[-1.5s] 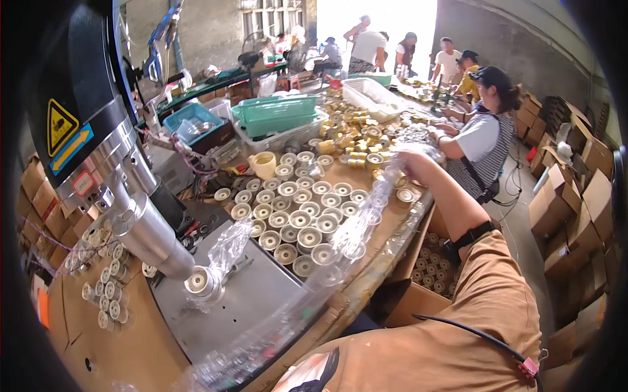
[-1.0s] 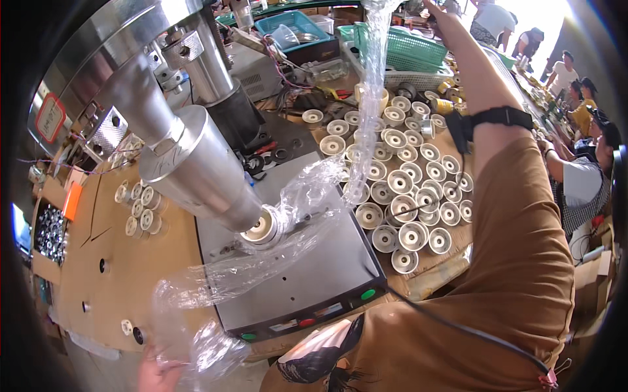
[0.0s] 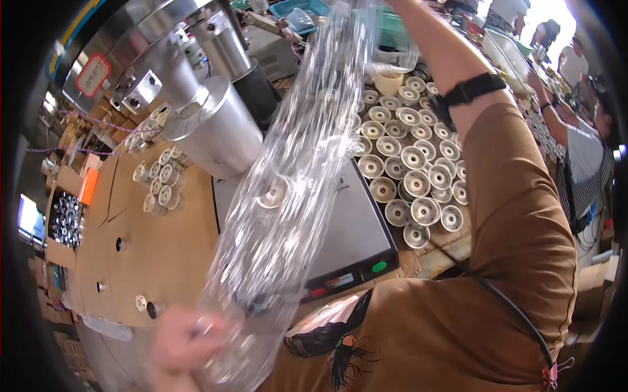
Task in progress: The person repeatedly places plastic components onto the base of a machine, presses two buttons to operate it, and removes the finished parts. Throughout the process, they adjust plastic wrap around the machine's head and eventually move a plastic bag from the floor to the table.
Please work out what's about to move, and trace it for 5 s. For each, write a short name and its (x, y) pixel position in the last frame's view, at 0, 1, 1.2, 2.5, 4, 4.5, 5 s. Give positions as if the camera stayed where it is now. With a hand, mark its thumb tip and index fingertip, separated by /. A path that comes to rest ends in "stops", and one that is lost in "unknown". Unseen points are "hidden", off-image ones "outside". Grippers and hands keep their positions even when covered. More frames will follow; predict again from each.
long clear plastic wrap: (294, 176) (327, 209) (314, 214) (302, 140) (310, 132) (299, 135) (290, 119)
left hand: (220, 332)/(222, 344) (302, 264)/(303, 252) (282, 249)/(288, 240) (237, 192)/(220, 172) (247, 152)/(246, 142) (238, 154)/(244, 150) (231, 157)/(241, 157)
right hand: outside (361, 167)/(356, 164) (346, 195)/(337, 212) (274, 152)/(264, 148) (292, 138)/(276, 147) (295, 140)/(284, 134) (293, 122)/(285, 128)

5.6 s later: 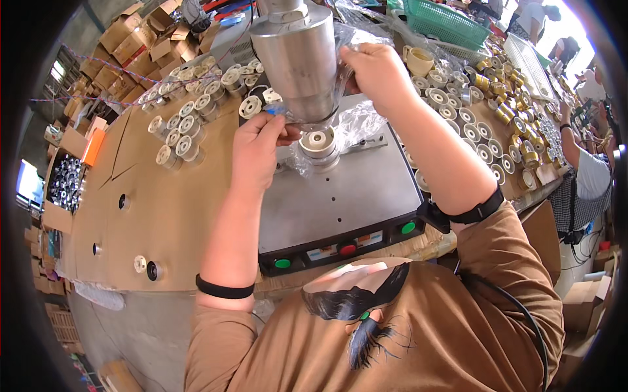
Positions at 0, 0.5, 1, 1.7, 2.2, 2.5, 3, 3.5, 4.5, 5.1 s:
long clear plastic wrap: (351, 54) (345, 56) (358, 77) stops
cream round plastic component: (185, 145) (185, 145) (185, 145) (185, 145) (197, 143) (202, 147) (207, 153) (213, 167) (222, 204) (227, 200)
cream round plastic component: hidden hidden (192, 152) (192, 152) (205, 154) (209, 158) (213, 163) (219, 177) hidden (232, 215)
cream round plastic component: (174, 137) (174, 137) (174, 137) (172, 149) (184, 143) (194, 139) (208, 136) (215, 147) (220, 178) (222, 177)
cream round plastic component: hidden hidden (185, 126) (185, 126) (185, 126) (213, 124) (223, 118) (231, 128) (224, 154) (227, 152)
cream round plastic component: hidden hidden (194, 108) (194, 108) (194, 108) (194, 108) (194, 108) (223, 106) (226, 131) (225, 131)
left hand: (283, 115)/(289, 128) (268, 107)/(307, 92) (170, 144)/(167, 145) (162, 144)/(177, 143) (175, 124)/(200, 129) (197, 107)/(221, 112) (218, 95)/(236, 99) (229, 106)/(233, 104) (205, 137)/(217, 133) (242, 214)/(216, 192)
right hand: (340, 50)/(340, 72) (342, 49)/(340, 64) (387, 201)/(383, 178) (388, 205)/(385, 176) (388, 208)/(386, 180) (387, 208)/(385, 180) (387, 209)/(385, 180) (387, 209)/(384, 179) (366, 206)/(368, 181) (375, 195)/(377, 171)

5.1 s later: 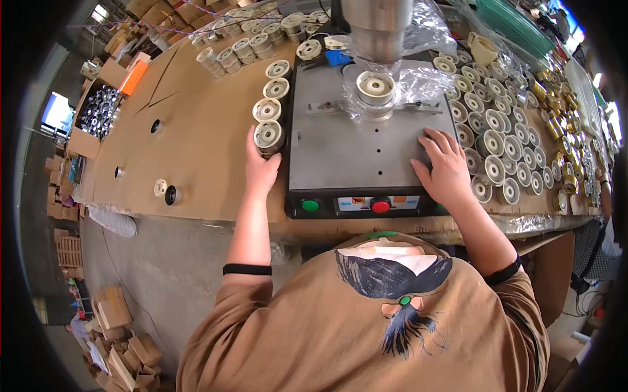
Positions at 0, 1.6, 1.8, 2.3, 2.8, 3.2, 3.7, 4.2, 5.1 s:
cream round plastic component: (267, 134) (371, 84) (371, 84) (387, 87) (402, 91) (543, 183) hidden hidden hidden
cream round plastic component: (269, 150) (279, 140) (279, 140) (281, 142) (319, 106) (372, 87) (375, 91) (375, 91) (518, 186)
cream round plastic component: (267, 110) (267, 110) (267, 110) (267, 110) (267, 110) (267, 110) (267, 110) (266, 110) (384, 83)
left hand: (278, 153)/(256, 127) (322, 221)/(333, 161) (307, 209)/(320, 158) (294, 158)/(278, 141) (335, 124)/(313, 91) (370, 104)/(370, 71) (320, 198)/(334, 147) (277, 127)/(267, 102) (385, 102)/(380, 68)
right hand: (419, 163)/(426, 140) (446, 214)/(440, 173) (446, 209)/(439, 171) (455, 170)/(448, 150) (386, 92)/(410, 72) (530, 178)/(549, 179) (457, 201)/(451, 163) (442, 206)/(436, 170) (504, 192)/(518, 186)

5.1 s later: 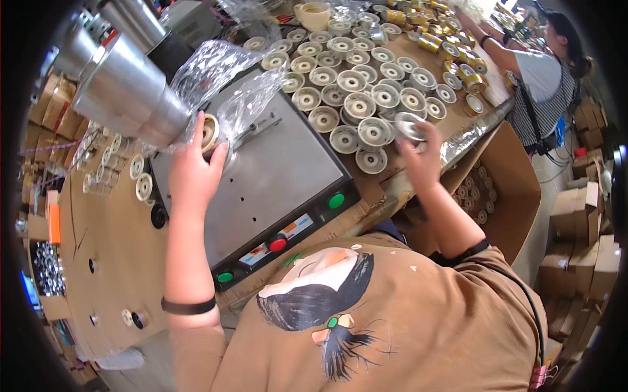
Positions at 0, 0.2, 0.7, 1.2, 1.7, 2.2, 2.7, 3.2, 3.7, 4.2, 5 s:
cream round plastic component: (410, 127) (429, 112) hidden hidden hidden hidden hidden hidden hidden hidden hidden
cream round plastic component: (207, 132) (205, 138) (194, 150) (194, 150) (194, 150) (194, 150) (194, 150) (194, 150) (207, 143) (456, 134) hidden
black round plastic component: (159, 216) (159, 216) (159, 216) (162, 222) (166, 229) (163, 239) (156, 235) (149, 231) (140, 238) stops
cream round plastic component: (143, 186) (143, 186) (143, 186) (143, 186) (143, 186) (143, 186) (143, 186) (143, 186) (143, 186) (130, 191) (193, 148)
left hand: (223, 145)/(202, 116) (222, 151)/(199, 124) (232, 277)/(202, 244) (182, 209)/(175, 203) (179, 234)/(160, 225) (175, 241)/(150, 231) (152, 230)/(138, 227) (161, 225)/(144, 221) (163, 203)/(133, 193) (137, 188)/(118, 180) (203, 170)/(184, 131)
right hand: (400, 141)/(412, 125) (405, 136)/(409, 117) (345, 198)/(310, 180) (325, 147)/(312, 136) (290, 180)/(276, 166) (290, 185)/(279, 171) (310, 223)/(291, 188) (312, 229)/(304, 187) (223, 160)/(230, 119) (437, 134)/(452, 129) (523, 126)/(510, 122)

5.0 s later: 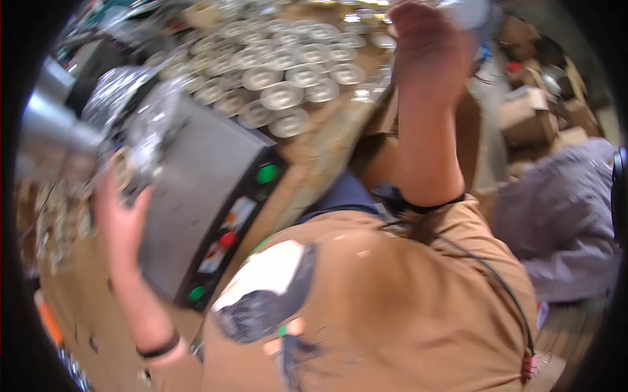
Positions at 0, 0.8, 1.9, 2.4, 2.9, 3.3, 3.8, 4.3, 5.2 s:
cream round plastic component: (122, 171) (117, 176) (117, 176) (117, 176) (117, 176) (138, 146) (169, 112) hidden hidden
cream round plastic component: (105, 243) (105, 243) (105, 243) (105, 243) (105, 243) (105, 245) (128, 183) (127, 176) (147, 148)
cream round plastic component: (81, 224) (81, 224) (81, 224) (81, 224) (81, 224) (81, 224) (81, 224) (81, 224) (111, 207)
left hand: (139, 192)/(113, 161) (240, 248)/(215, 209) (237, 243)/(216, 206) (203, 291)/(171, 280) (141, 273)/(121, 272) (116, 243)/(98, 247) (140, 189)/(114, 166) (177, 284)/(140, 264) (123, 210)/(93, 192)

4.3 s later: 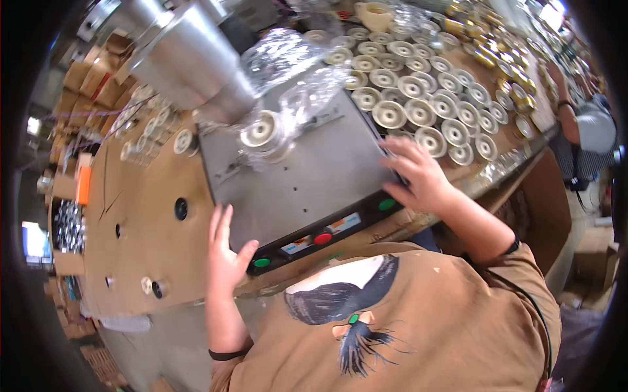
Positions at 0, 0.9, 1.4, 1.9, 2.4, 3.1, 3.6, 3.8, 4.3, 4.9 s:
black round plastic component: (182, 209) (182, 209) (182, 209) (182, 209) (182, 209) (182, 209) (182, 209) (182, 209) (191, 206) (164, 264)
cream round plastic component: (259, 129) (291, 118) (393, 116) hidden hidden hidden hidden hidden hidden hidden
cream round plastic component: (182, 141) (231, 149) (271, 127) (278, 130) (284, 133) (411, 106) hidden hidden hidden hidden
cream round plastic component: (191, 147) (191, 147) (191, 147) (199, 142) (209, 179) (275, 124) (272, 135) stops
left hand: (253, 241)/(229, 207) (241, 156)/(218, 125) (275, 227)/(264, 173) (204, 153)/(189, 133) (221, 184)/(194, 164) (290, 136)/(281, 103) (279, 260)/(249, 223) (284, 252)/(254, 215) (209, 211)/(198, 197) (181, 271)/(168, 257)
right hand: (390, 188)/(385, 163) (290, 138)/(292, 104) (391, 165)/(375, 138) (389, 212)/(366, 181) (274, 147)/(290, 91) (401, 120)/(398, 92) (388, 202)/(361, 176) (352, 184)/(342, 160) (373, 189)/(357, 160) (303, 247)/(293, 224)

